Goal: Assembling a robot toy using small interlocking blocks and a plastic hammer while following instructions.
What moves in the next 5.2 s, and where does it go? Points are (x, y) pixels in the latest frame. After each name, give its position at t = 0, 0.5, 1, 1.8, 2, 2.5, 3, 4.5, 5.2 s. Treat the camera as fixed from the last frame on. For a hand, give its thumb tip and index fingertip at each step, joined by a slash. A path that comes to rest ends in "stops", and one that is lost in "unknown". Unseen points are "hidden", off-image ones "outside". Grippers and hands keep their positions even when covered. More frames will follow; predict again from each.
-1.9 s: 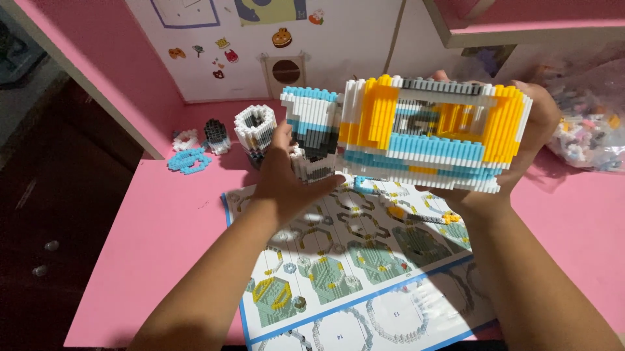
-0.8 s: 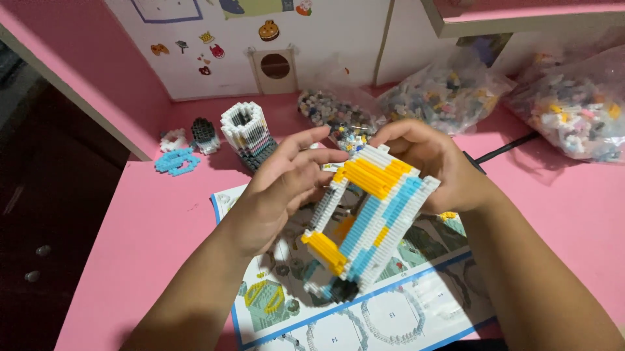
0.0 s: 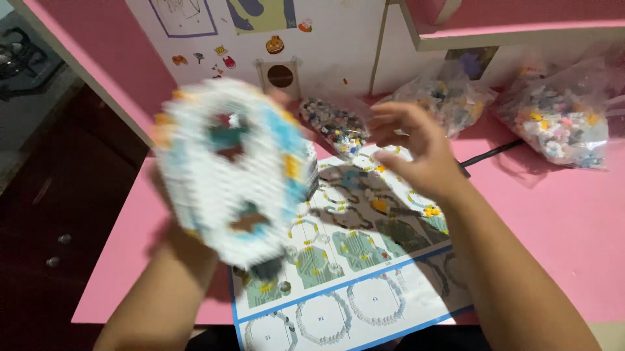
white, yellow and blue block robot torso: (232, 171) (189, 148) (158, 138) (191, 133) (183, 131) (192, 133) (156, 131) (317, 190) (329, 195)
white and grey block robot boot: (310, 171) (292, 168) (283, 132) (275, 129) (275, 127) (273, 124) stops
left hand: (201, 141)/(241, 124) (123, 152)/(150, 116) (105, 151)/(139, 111) (135, 133)/(177, 109) (128, 134)/(167, 108) (138, 132)/(178, 109) (104, 140)/(164, 94) (325, 222)/(296, 140) (318, 195)/(319, 152)
right hand: (369, 162)/(370, 108) (286, 189)/(293, 134) (297, 133)/(267, 105) (284, 124)/(254, 86) (281, 122)/(259, 85) (279, 113)/(256, 82) (341, 154)/(328, 126) (350, 218)/(352, 157) (363, 220)/(346, 175)

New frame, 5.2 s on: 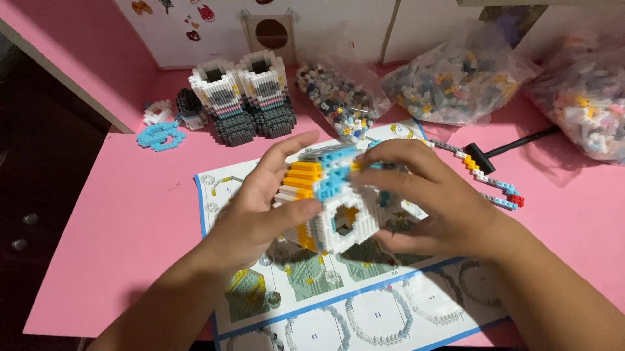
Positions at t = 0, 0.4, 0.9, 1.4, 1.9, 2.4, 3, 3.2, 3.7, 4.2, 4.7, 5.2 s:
white, yellow and blue block robot torso: (330, 198) (319, 202) (305, 167) (317, 166) (325, 169) (362, 156) (342, 170) (365, 195) (366, 195) (363, 196) (373, 207) (380, 223)
left hand: (317, 202)/(318, 138) (307, 198)/(311, 144) (315, 215)/(258, 113) (340, 244)/(273, 131) (306, 206)/(268, 124) (343, 243)/(289, 124) (323, 230)/(303, 146) (342, 254)/(338, 170) (346, 252)/(339, 149) (348, 252)/(334, 149) (343, 232)/(334, 148) (335, 202)/(348, 196)
right hand: (373, 230)/(354, 174) (359, 219)/(353, 199) (366, 214)/(361, 164) (355, 230)/(349, 163) (359, 219)/(352, 167) (356, 217)/(343, 176) (420, 269)/(409, 264) (423, 251)/(404, 232) (338, 249)/(361, 237) (336, 255)/(360, 238) (376, 256)/(386, 235) (371, 209)/(354, 182)

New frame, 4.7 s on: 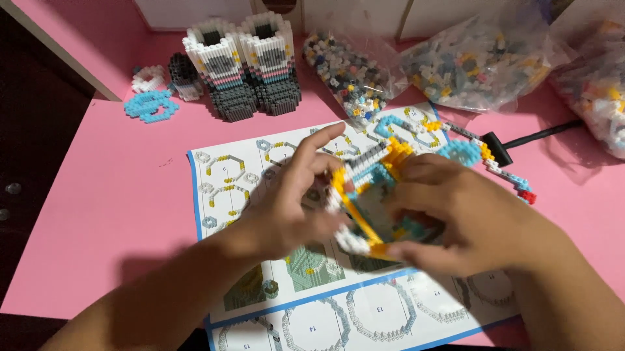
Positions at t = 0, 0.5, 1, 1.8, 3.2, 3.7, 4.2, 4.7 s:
white, yellow and blue block robot torso: (386, 197) (390, 215) (382, 185) (382, 167) (338, 152) (349, 154) (348, 152) (353, 150)
left hand: (351, 223)/(344, 130) (341, 189)/(355, 183) (332, 186)/(347, 161) (310, 152)/(344, 161) (356, 215)/(301, 172) (362, 206)/(350, 169) (361, 206)/(327, 198) (345, 191)/(333, 189)
right hand: (387, 251)/(397, 228) (383, 199)/(366, 169) (421, 150)/(416, 131) (456, 188)/(434, 163) (406, 163)/(408, 157) (395, 157)/(409, 137) (395, 154)/(404, 144) (394, 159)/(409, 126)

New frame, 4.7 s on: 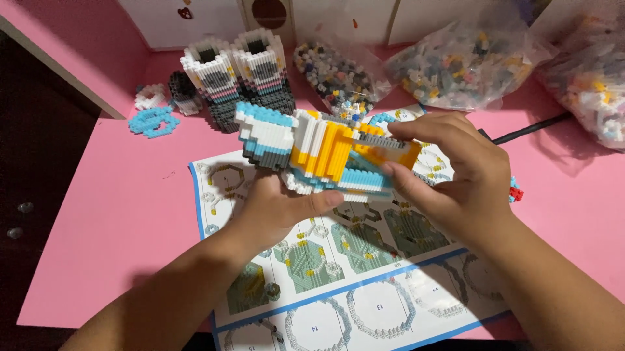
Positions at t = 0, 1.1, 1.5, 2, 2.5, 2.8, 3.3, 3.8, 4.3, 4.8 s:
white, yellow and blue block robot torso: (344, 156) (367, 211) (369, 216) (367, 212) (363, 212) (365, 215) (361, 205) (344, 198) (320, 159) (326, 161)
left hand: (338, 196)/(328, 195) (323, 206)/(346, 166) (321, 216)/(343, 170) (322, 215)/(340, 165) (319, 217)/(338, 163) (320, 223)/(336, 164) (315, 211)/(331, 160) (300, 195)/(334, 163) (317, 200)/(278, 127) (327, 210)/(282, 130)
right hand: (383, 164)/(395, 131) (400, 243)/(396, 239) (401, 250)/(402, 251) (399, 250)/(390, 241) (389, 251)/(382, 252) (386, 259)/(389, 264) (394, 241)/(376, 241) (404, 215)/(370, 233) (389, 186)/(404, 181) (403, 210)/(406, 177)

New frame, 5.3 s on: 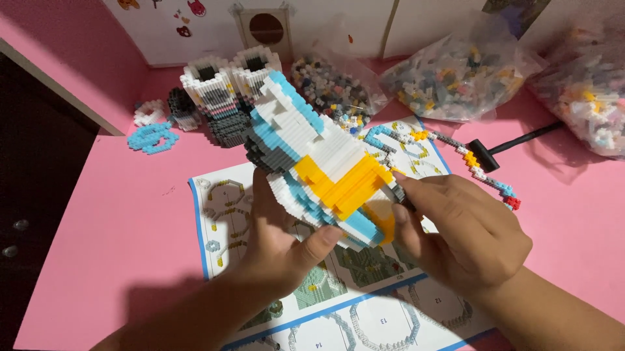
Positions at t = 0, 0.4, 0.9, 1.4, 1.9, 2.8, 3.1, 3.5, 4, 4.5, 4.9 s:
white, yellow and blue block robot torso: (330, 177) (349, 187) (356, 167) (358, 195) (347, 198) (350, 198) (352, 201) (351, 195) stops
left hand: (337, 228)/(292, 148) (355, 233)/(325, 206) (337, 201)/(326, 169) (330, 199)/(327, 174) (333, 197)/(331, 190) (336, 199)/(331, 184) (352, 205)/(350, 182) (342, 198)/(341, 182) (338, 190)/(336, 166) (343, 193)/(341, 179) (343, 193)/(341, 179)
right hand: (402, 202)/(404, 180) (408, 204)/(409, 177) (393, 166)/(405, 159) (374, 190)/(378, 179) (372, 204)/(369, 182) (366, 198)/(369, 174) (357, 210)/(360, 188) (375, 192)/(375, 172) (367, 184)/(369, 164) (361, 189)/(358, 177) (359, 192)/(358, 180)

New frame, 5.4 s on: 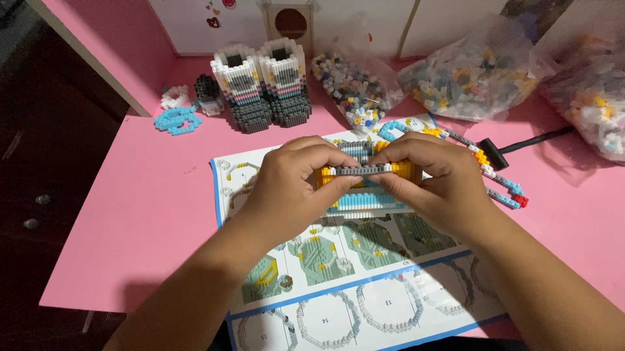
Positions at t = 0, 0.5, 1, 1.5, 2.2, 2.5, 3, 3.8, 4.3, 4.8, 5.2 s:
white, yellow and blue block robot torso: (363, 178) (367, 178) (361, 180) (362, 180) (363, 181) (364, 181) (363, 180) (362, 178) (359, 172) (349, 170) (355, 181)
left hand: (358, 179)/(355, 164) (339, 170)/(338, 164) (346, 173)/(345, 168) (342, 169)/(344, 170) (348, 170)/(347, 172) (357, 178)/(354, 163) (357, 176)/(360, 160) (357, 173)/(355, 161) (339, 161)/(327, 151) (319, 149)/(315, 135) (359, 227)/(353, 160)
right hand: (371, 176)/(372, 165) (379, 173)/(384, 156) (375, 178)/(382, 167) (375, 178)/(377, 164) (373, 181)/(375, 168) (373, 182)/(375, 166) (378, 175)/(379, 161) (374, 173)/(378, 157) (389, 191)/(396, 137) (373, 216)/(380, 139) (358, 225)/(378, 162)

